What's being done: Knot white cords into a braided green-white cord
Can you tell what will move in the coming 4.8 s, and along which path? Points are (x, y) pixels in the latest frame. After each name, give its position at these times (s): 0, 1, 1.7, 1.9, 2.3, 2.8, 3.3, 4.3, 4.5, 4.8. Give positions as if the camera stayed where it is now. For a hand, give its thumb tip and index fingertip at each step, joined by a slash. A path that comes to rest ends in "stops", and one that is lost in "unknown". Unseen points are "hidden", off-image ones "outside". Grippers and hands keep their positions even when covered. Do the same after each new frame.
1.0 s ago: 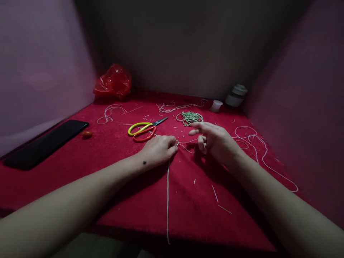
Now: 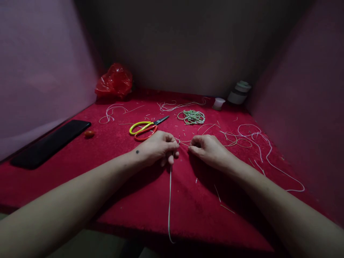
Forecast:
white cords knotted together: (180, 142) (184, 149) (184, 144) (184, 143) (181, 143) (181, 144) (183, 145) (180, 143) stops
left hand: (181, 147)/(179, 153) (188, 161)/(184, 164) (119, 110)/(113, 109) (105, 99)/(107, 103) (162, 132)/(159, 137) (175, 138)/(171, 141) (180, 145)/(176, 145) (178, 168)/(173, 171) (177, 168)/(173, 171) (185, 156)/(172, 158)
right hand: (191, 148)/(191, 152) (188, 143)/(191, 146) (189, 146)/(193, 149) (189, 146)/(194, 148) (189, 142)/(190, 141) (189, 146)/(184, 142) (184, 146)/(185, 149) (256, 114)/(262, 117) (265, 114)/(266, 115) (220, 124)/(217, 119)

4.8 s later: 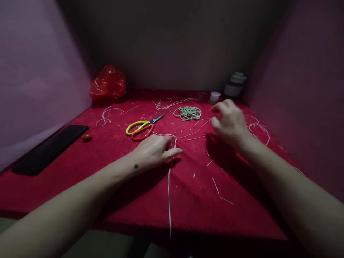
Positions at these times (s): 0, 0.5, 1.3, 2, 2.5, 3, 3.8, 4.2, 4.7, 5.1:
white cords knotted together: (176, 140) (175, 140) (175, 140) (176, 140) (176, 140) (175, 140) (166, 140) (170, 140) (173, 138) (175, 139)
left hand: (182, 152)/(169, 155) (174, 144)/(171, 147) (172, 143)/(172, 148) (172, 144)/(173, 148) (173, 145)/(172, 148) (179, 153)/(171, 159) (151, 139)/(149, 143) (143, 136)/(143, 140) (158, 146)/(154, 149) (160, 140)/(160, 146)
right hand: (215, 118)/(212, 113) (184, 139)/(183, 142) (181, 138)/(181, 140) (181, 139)/(182, 141) (183, 141)/(182, 142) (181, 139)/(185, 145) (184, 137)/(189, 139) (185, 136)/(190, 137) (192, 138)/(186, 137) (186, 144)/(177, 143)

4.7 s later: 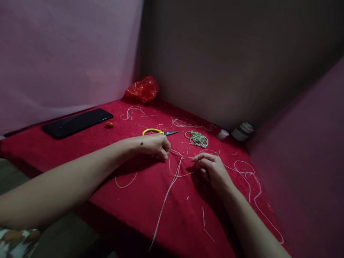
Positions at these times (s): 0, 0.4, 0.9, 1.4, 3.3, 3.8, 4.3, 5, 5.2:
left hand: (167, 158)/(164, 159) (169, 153)/(167, 159) (178, 159)/(175, 159) (182, 160)/(178, 159) (177, 176)/(170, 178) (180, 161)/(177, 161) (180, 160)/(177, 162) (180, 161)/(176, 166) (182, 161)/(181, 166)
right hand: (197, 164)/(192, 160) (190, 166)/(182, 162) (184, 165)/(179, 161) (183, 164)/(180, 161) (249, 156)/(253, 155) (189, 161)/(188, 164) (187, 158)/(188, 162) (188, 162)/(188, 168) (187, 161)/(189, 167)

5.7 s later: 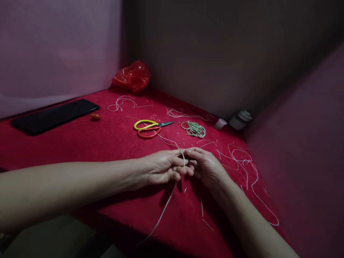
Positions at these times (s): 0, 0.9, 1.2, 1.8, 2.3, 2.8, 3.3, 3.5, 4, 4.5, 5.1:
white cords knotted together: (183, 157) (184, 155) (185, 153) (185, 155) (183, 156) (183, 157) (183, 157) (182, 156) (181, 156) (181, 156) (179, 151)
left hand: (187, 165)/(193, 159) (161, 125)/(157, 127) (154, 114)/(149, 120) (171, 138)/(170, 141) (180, 147)/(180, 150) (179, 148)/(181, 153) (185, 151)/(184, 152) (180, 147)/(181, 149) (179, 147)/(181, 147) (179, 151)/(178, 152) (176, 169)/(176, 167)
right hand: (187, 151)/(186, 153) (189, 150)/(188, 155) (190, 151)/(190, 156) (190, 149)/(190, 151) (190, 156)/(184, 150) (185, 155)/(182, 151) (185, 152)/(186, 155) (185, 153)/(187, 154) (185, 157)/(183, 154) (185, 157)/(183, 156) (189, 151)/(190, 153)

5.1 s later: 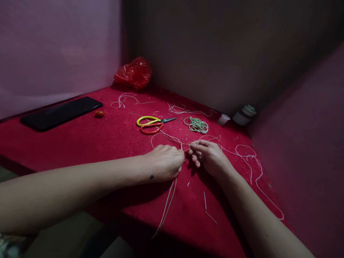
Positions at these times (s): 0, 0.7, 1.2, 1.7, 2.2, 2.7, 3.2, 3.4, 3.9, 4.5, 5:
left hand: (179, 164)/(178, 162) (174, 166)/(168, 168) (171, 166)/(168, 169) (177, 156)/(168, 158) (177, 147)/(175, 148) (176, 146)/(177, 149) (177, 146)/(177, 150) (177, 146)/(176, 149) (176, 157)/(172, 161) (192, 163)/(200, 157) (161, 125)/(157, 132)
right hand: (191, 145)/(192, 147) (209, 138)/(210, 137) (252, 132)/(259, 134) unknown

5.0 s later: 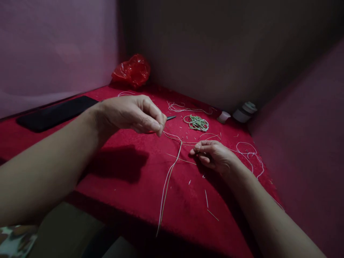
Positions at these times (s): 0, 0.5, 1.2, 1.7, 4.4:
left hand: (160, 123)/(156, 131) (166, 143)/(160, 143) (179, 145)/(177, 145) (180, 143)/(177, 143) (176, 172)/(182, 165)
right hand: (196, 149)/(198, 148) (195, 147)/(196, 142) (185, 149)/(180, 146) (183, 147)/(182, 151) (184, 161)/(186, 155)

